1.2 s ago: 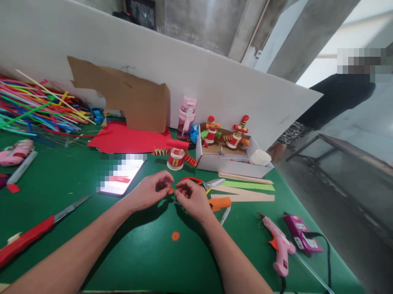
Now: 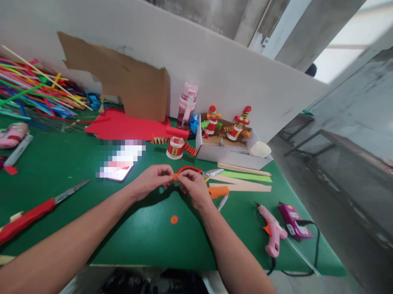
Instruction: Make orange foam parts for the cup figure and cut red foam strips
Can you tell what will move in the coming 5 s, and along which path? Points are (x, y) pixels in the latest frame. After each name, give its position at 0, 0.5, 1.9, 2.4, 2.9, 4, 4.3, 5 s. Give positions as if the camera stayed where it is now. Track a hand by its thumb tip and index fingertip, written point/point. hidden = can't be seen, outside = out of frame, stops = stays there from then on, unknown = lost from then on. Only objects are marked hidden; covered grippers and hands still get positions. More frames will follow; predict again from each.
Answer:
small orange foam disc: (176, 176) (175, 173) (177, 183) (173, 186) (178, 185) (176, 178) (176, 179) (175, 182)
left hand: (176, 179)/(172, 179) (176, 174)/(172, 175) (179, 185)/(172, 185) (178, 190)/(171, 188) (174, 185)/(177, 188) (181, 181)/(173, 182) stops
right hand: (176, 175)/(179, 177) (177, 173)/(179, 175) (249, 202)/(244, 199) (301, 241)/(293, 243) (266, 237)/(271, 245) (178, 181)/(180, 183) stops

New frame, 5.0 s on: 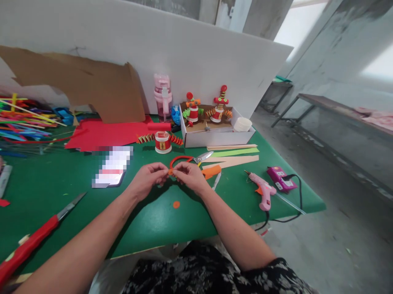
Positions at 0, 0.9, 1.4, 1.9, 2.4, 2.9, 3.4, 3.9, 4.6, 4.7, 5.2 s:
small orange foam disc: (170, 172) (169, 172) (169, 172) (170, 176) (171, 182) stops
white pen: (217, 180) (217, 180) (217, 180) (217, 180) (217, 180) (227, 176) (189, 170) (188, 175) stops
left hand: (171, 171)/(167, 173) (170, 171)/(165, 174) (170, 171)/(166, 175) (168, 175)/(165, 179) (171, 180)/(161, 185) (161, 177)/(164, 179) (156, 180)/(170, 183) stops
right hand: (171, 171)/(174, 173) (220, 180)/(216, 183) (206, 179)/(202, 181) (216, 176)/(211, 178) (223, 184)/(213, 183) (216, 175)/(216, 173) (181, 166)/(178, 167) (176, 173)/(182, 177) stops

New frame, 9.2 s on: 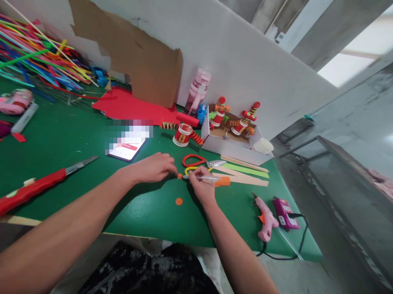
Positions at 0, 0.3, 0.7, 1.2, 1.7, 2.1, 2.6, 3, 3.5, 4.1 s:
white pen: (201, 178) (201, 177) (201, 178) (201, 178) (201, 178) (201, 178) (206, 175) (213, 175) (190, 186) (198, 184)
left hand: (167, 170)/(176, 178) (167, 170)/(176, 178) (167, 171)/(176, 178) (167, 171)/(176, 178) (167, 171)/(176, 178) (167, 171)/(176, 178) (166, 171)/(175, 178) (165, 175)/(173, 182) (166, 178)/(171, 184) (162, 177)/(173, 183)
right hand: (190, 170)/(194, 178) (190, 170)/(194, 178) (189, 170)/(194, 177) (189, 170)/(193, 177) (190, 169)/(194, 177) (190, 169)/(194, 177) (195, 166)/(197, 175) (206, 162)/(201, 166) (176, 182)/(178, 174) (184, 176)/(189, 182)

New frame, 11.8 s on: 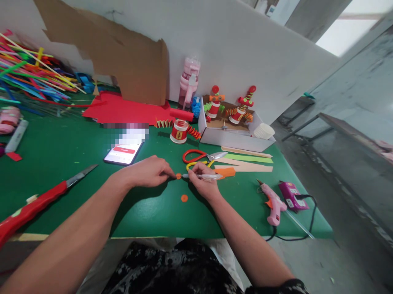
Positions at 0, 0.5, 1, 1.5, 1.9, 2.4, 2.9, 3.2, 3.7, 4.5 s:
white pen: (201, 176) (201, 177) (211, 170) (215, 169) (208, 175) (198, 177) (195, 180) (218, 176) (217, 199) (213, 206)
left hand: (165, 176)/(176, 180) (165, 176)/(176, 180) (163, 159)/(169, 161) (178, 175)/(179, 174) (167, 167)/(171, 171) (165, 173)/(173, 179) (162, 169)/(170, 176) (166, 173)/(172, 177) (182, 215)/(184, 203) (180, 214)/(183, 201)
right hand: (187, 169)/(193, 175) (187, 170)/(193, 176) (198, 161)/(198, 161) (201, 158)/(200, 160) (193, 169)/(194, 172) (184, 172)/(182, 171) (181, 174)/(178, 173) (203, 169)/(201, 168) (198, 188)/(204, 195) (196, 190)/(198, 193)

